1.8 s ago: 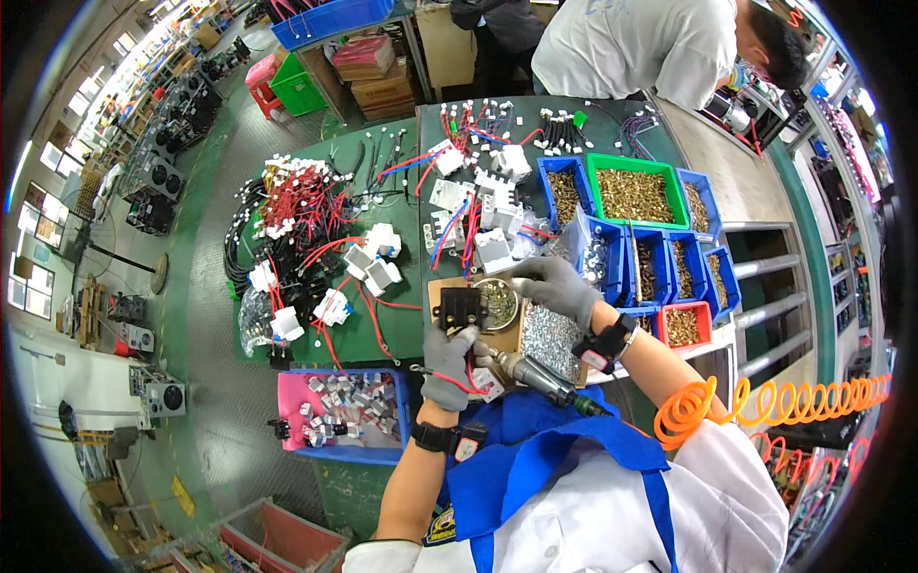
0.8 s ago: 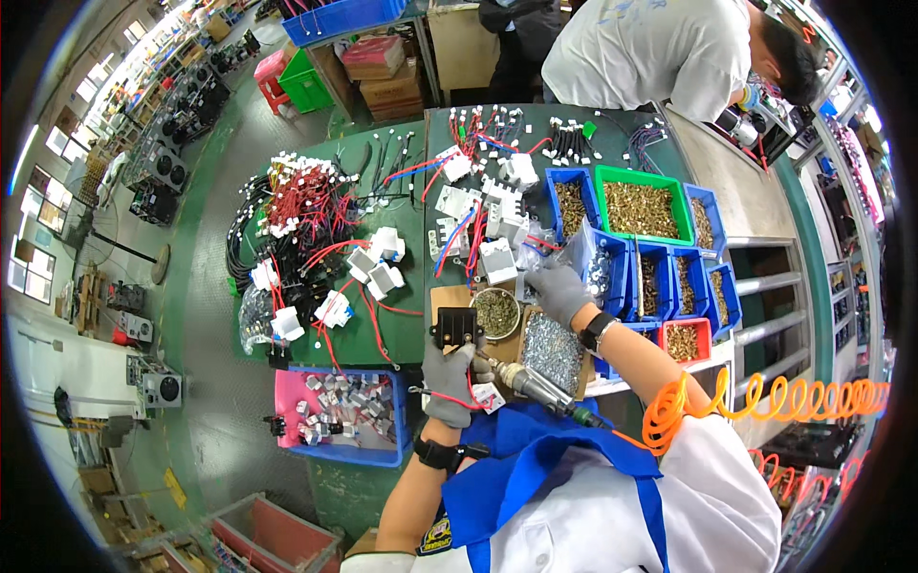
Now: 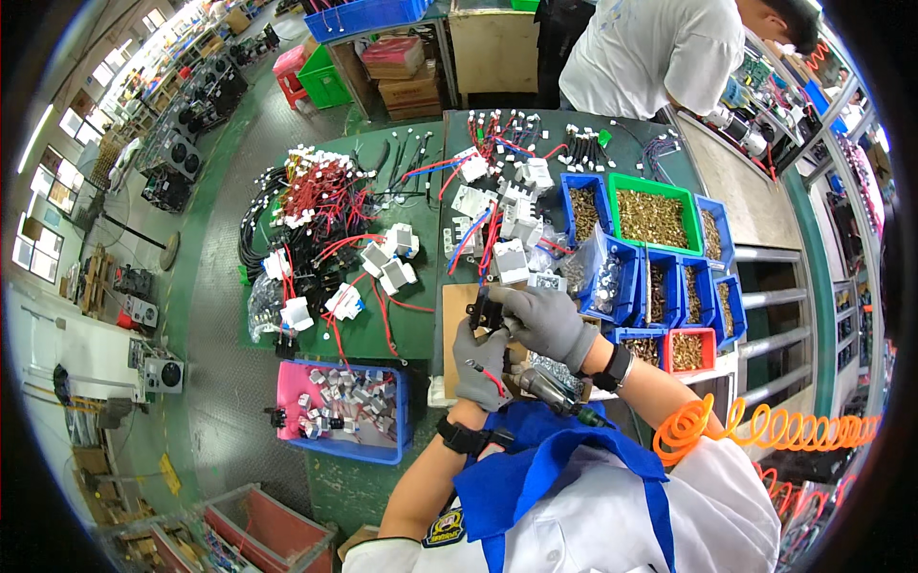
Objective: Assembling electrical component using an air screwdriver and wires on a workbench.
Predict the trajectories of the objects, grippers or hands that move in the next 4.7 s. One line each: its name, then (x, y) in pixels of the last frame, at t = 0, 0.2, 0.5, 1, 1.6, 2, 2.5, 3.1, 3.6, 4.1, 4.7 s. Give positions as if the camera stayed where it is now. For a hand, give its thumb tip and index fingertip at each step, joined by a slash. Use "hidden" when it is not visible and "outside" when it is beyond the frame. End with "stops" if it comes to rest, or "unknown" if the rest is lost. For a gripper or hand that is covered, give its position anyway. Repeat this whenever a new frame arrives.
black terminal block with red wires and white switch: (486, 312) (483, 314) (480, 308) (458, 318) (462, 319) (466, 317) (470, 313) (459, 316) (456, 319) (458, 320) (467, 317)
left hand: (505, 328)/(495, 318) (502, 328)/(491, 317) (497, 329)/(487, 319) (471, 336)/(461, 329) (477, 336)/(466, 326) (481, 338)/(472, 329) (486, 333)/(474, 321) (475, 337)/(467, 323) stops
right hand: (510, 321)/(495, 294) (510, 328)/(492, 304) (514, 326)/(495, 306) (515, 322)/(496, 309) (516, 308)/(509, 285) (517, 298)/(512, 279) (494, 321)/(489, 277) (513, 306)/(501, 290) (518, 319)/(514, 310) (516, 309)/(509, 298) (519, 302)/(515, 288)

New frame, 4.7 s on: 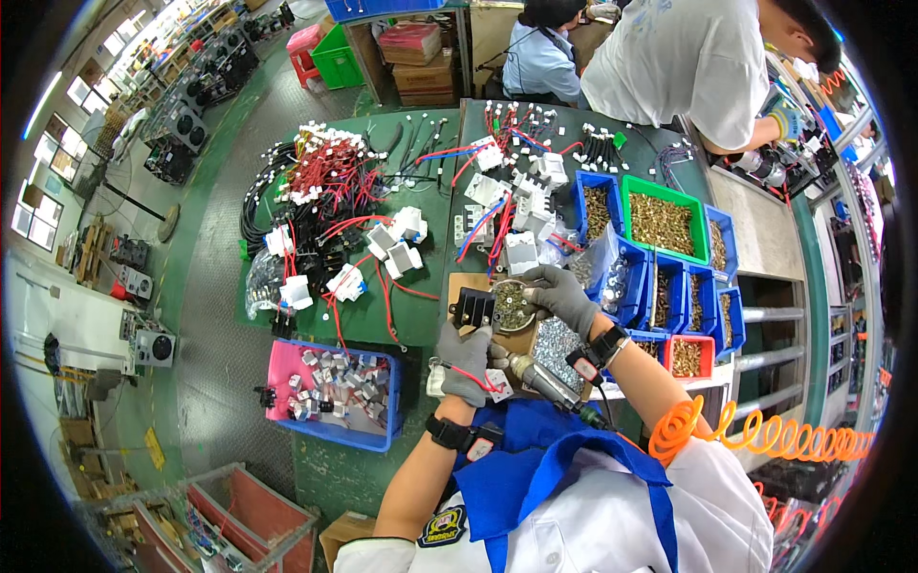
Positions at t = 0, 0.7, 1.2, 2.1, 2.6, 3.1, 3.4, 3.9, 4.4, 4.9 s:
black terminal block with red wires and white switch: (475, 307) (473, 309) (474, 307) (482, 306) (483, 304) (486, 304) (494, 305) (489, 307) (496, 304) hidden
left hand: (488, 328)/(478, 318) (487, 331)/(477, 321) (491, 332)/(480, 318) (492, 332)/(485, 315) (495, 326)/(488, 315) (496, 325)/(488, 316) (504, 325)/(493, 314) (506, 325)/(495, 314) (448, 326)/(446, 325) (382, 417)/(384, 413)
right hand: (527, 295)/(524, 281) (524, 299)/(520, 279) (516, 300)/(515, 280) (534, 303)/(529, 287) (565, 349)/(563, 345) (567, 326)/(561, 316) (527, 313)/(522, 293) (512, 322)/(508, 306) (511, 317)/(491, 305) (499, 329)/(475, 316)

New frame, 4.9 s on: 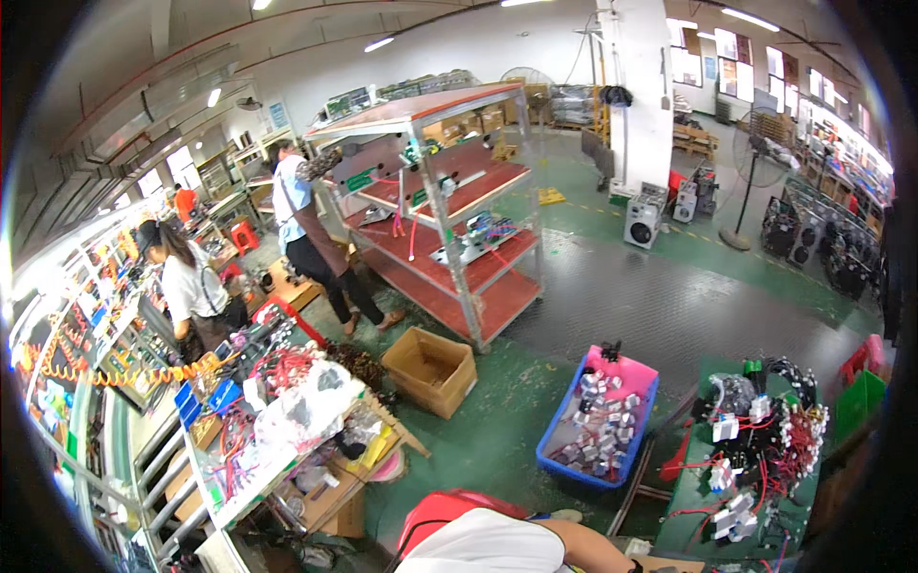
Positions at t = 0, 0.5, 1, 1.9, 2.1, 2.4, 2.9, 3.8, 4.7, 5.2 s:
black terminal block with red wires and white switch: hidden hidden hidden hidden hidden outside outside (672, 549) (684, 571) outside
left hand: (629, 498)/(627, 498) (596, 497)/(597, 499) (595, 495)/(596, 499) (621, 495)/(624, 503) (669, 530)/(671, 540) outside outside (661, 559)/(664, 558) outside outside
right hand: outside outside/(669, 557) (656, 566)/(668, 550) outside/(674, 563) outside outside outside outside outside outside

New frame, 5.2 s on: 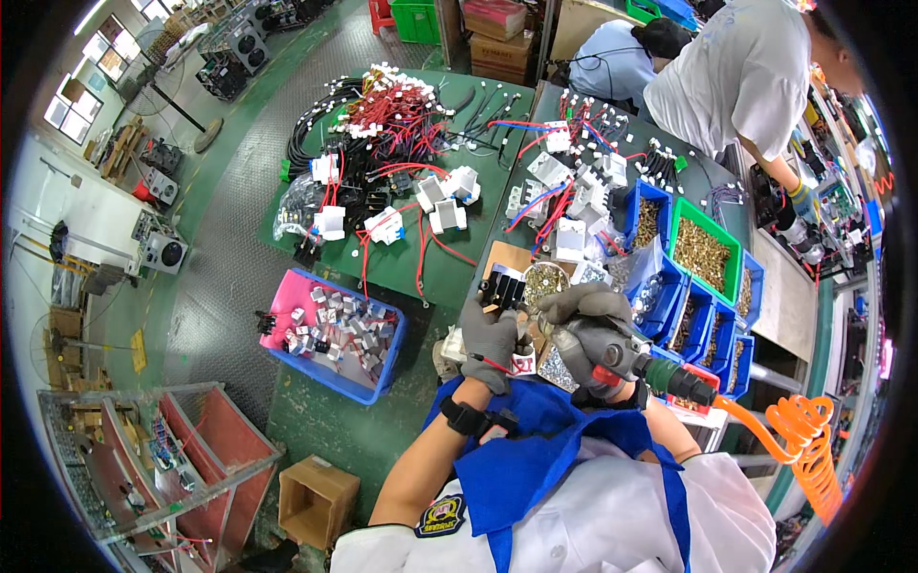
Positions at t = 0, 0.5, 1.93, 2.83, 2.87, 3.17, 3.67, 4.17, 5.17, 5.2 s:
black terminal block with red wires and white switch: (502, 289) (505, 287) (470, 295) (490, 288) (490, 288) (492, 287) (499, 282) (505, 279) (532, 280) (530, 278)
air screwdriver with orange coiled hose: (614, 352) (612, 335) (596, 368) (700, 328) (710, 321) (723, 305) (728, 326) (723, 319) (649, 361) (629, 371)
left hand: (513, 306)/(498, 292) (515, 310)/(503, 292) (481, 315)/(476, 304) (498, 310)/(491, 299) (499, 309)/(493, 299) (503, 307)/(498, 296) (508, 304)/(504, 293) (514, 301)/(510, 288) (539, 302)/(543, 299) (539, 301)/(544, 300)
right hand: (563, 335)/(586, 312) (566, 321)/(588, 296) (564, 359)/(575, 337) (699, 306)/(700, 291) (706, 302)/(706, 287) (744, 301)/(731, 280) (760, 314)/(753, 284) (726, 304)/(734, 288) (624, 339)/(639, 321) (597, 347)/(604, 331)

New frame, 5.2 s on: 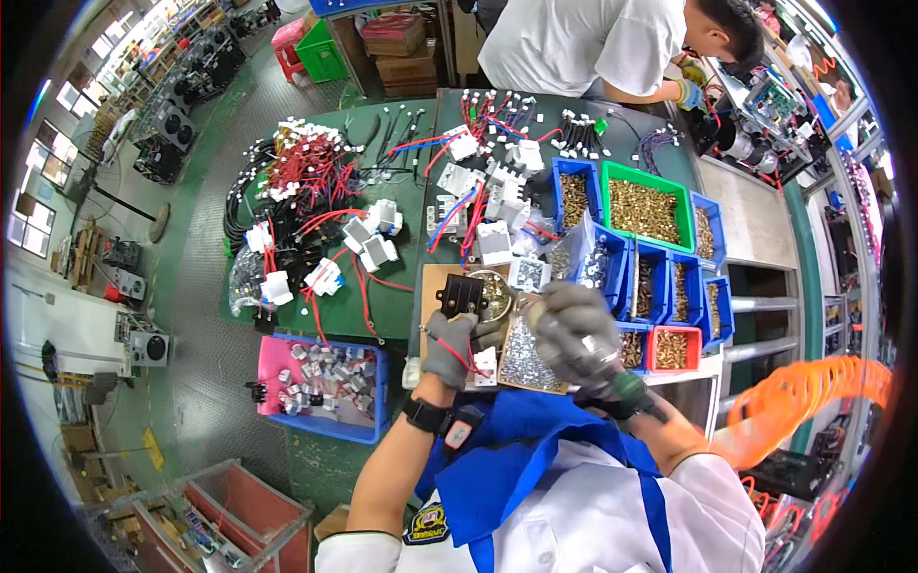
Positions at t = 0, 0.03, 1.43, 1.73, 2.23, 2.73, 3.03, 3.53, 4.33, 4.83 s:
black terminal block with red wires and white switch: (462, 295) (460, 294) (410, 283) (407, 298) (405, 305) (417, 308) (442, 305) (471, 300) (481, 300) (482, 300)
air screwdriver with orange coiled hose: (585, 351) (568, 366) (481, 361) (510, 381) (533, 381) (539, 385) stops
left hand: (475, 314)/(478, 310) (475, 313)/(480, 311) (424, 296)/(424, 296) (421, 311)/(419, 304) (419, 320)/(423, 312) (431, 327)/(430, 320) (449, 329)/(447, 318) (478, 322)/(475, 317) (494, 322)/(484, 312) (494, 321)/(485, 308)
right hand: (553, 336)/(560, 315) (526, 351)/(526, 335) (478, 396)/(482, 362) (517, 419)/(510, 375) (533, 416)/(530, 378) (542, 366)/(556, 362) (531, 344)/(531, 338) (542, 314)/(537, 311) (504, 316)/(500, 299) (503, 315)/(498, 294)

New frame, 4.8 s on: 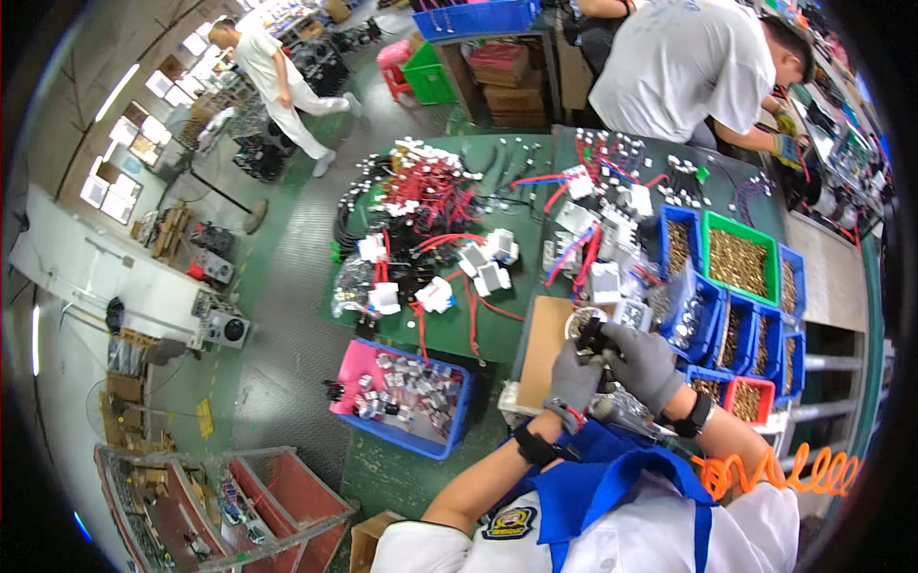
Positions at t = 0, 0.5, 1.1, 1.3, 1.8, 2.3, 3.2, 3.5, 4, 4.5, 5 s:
black terminal block with red wires and white switch: (590, 335) (586, 332) (581, 330) (574, 334) (557, 324) (554, 310) (562, 319) (566, 325) (565, 318) (571, 327) (574, 341)
left hand: (598, 356)/(591, 343) (601, 351)/(590, 338) (601, 351)/(597, 345) (594, 353)/(589, 339) (569, 332)/(575, 329) (560, 327)/(574, 317) (584, 335)/(581, 312) (585, 343)/(581, 319) (586, 333)/(566, 300) (589, 341)/(569, 307) (600, 359)/(583, 321)
right hand: (610, 351)/(608, 331) (607, 352)/(600, 338) (605, 352)/(594, 340) (588, 356)/(583, 341) (586, 345)/(585, 329) (581, 341)/(579, 327) (592, 337)/(586, 309) (596, 342)/(590, 320) (593, 332)/(589, 309) (597, 340)/(587, 318) (599, 357)/(592, 337)

